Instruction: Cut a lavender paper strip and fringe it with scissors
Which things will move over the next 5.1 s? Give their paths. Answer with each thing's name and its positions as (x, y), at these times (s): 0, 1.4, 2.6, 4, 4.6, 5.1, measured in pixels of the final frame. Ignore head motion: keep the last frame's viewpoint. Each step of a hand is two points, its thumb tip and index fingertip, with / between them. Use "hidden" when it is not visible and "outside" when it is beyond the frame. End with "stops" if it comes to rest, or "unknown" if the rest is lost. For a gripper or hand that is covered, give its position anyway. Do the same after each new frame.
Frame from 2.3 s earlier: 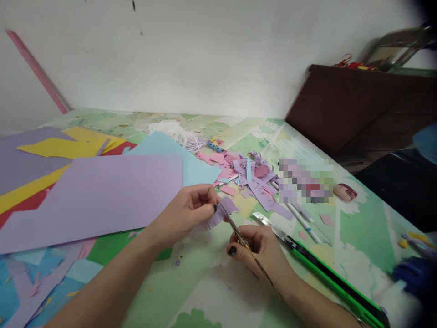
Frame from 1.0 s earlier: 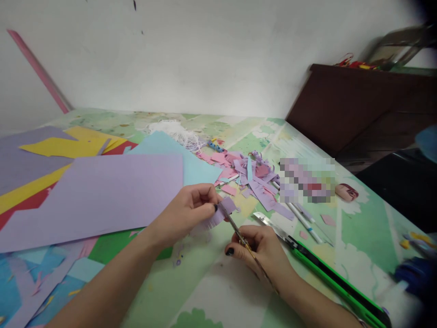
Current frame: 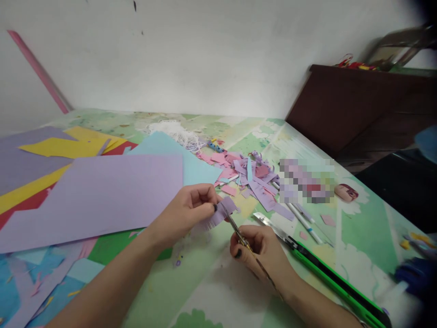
fringed lavender paper strip: (221, 212) (221, 212) (219, 252) (183, 310) (195, 324) (199, 320)
gold-handled scissors: (247, 245) (246, 245) (254, 234) (261, 320) outside (259, 322)
left hand: (215, 209)/(212, 210) (215, 209)/(211, 210) (236, 243)/(227, 241) (203, 297)/(207, 274) (220, 302)/(220, 281) (220, 296)/(221, 278)
right hand: (223, 254)/(236, 258) (223, 253)/(237, 258) (237, 235)/(241, 241) outside outside outside

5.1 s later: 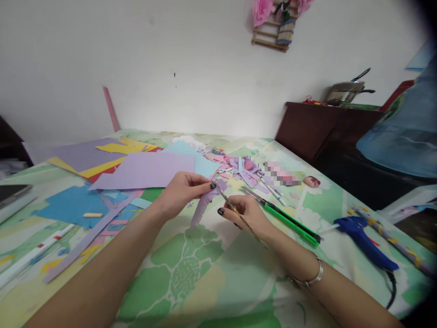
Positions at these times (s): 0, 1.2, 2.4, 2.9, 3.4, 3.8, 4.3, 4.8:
right hand: (218, 212)/(230, 218) (218, 209)/(236, 218) (219, 209)/(239, 216) (220, 207)/(232, 216) (220, 210)/(232, 217) (220, 211)/(231, 215) (221, 207)/(234, 216) (221, 207)/(236, 216)

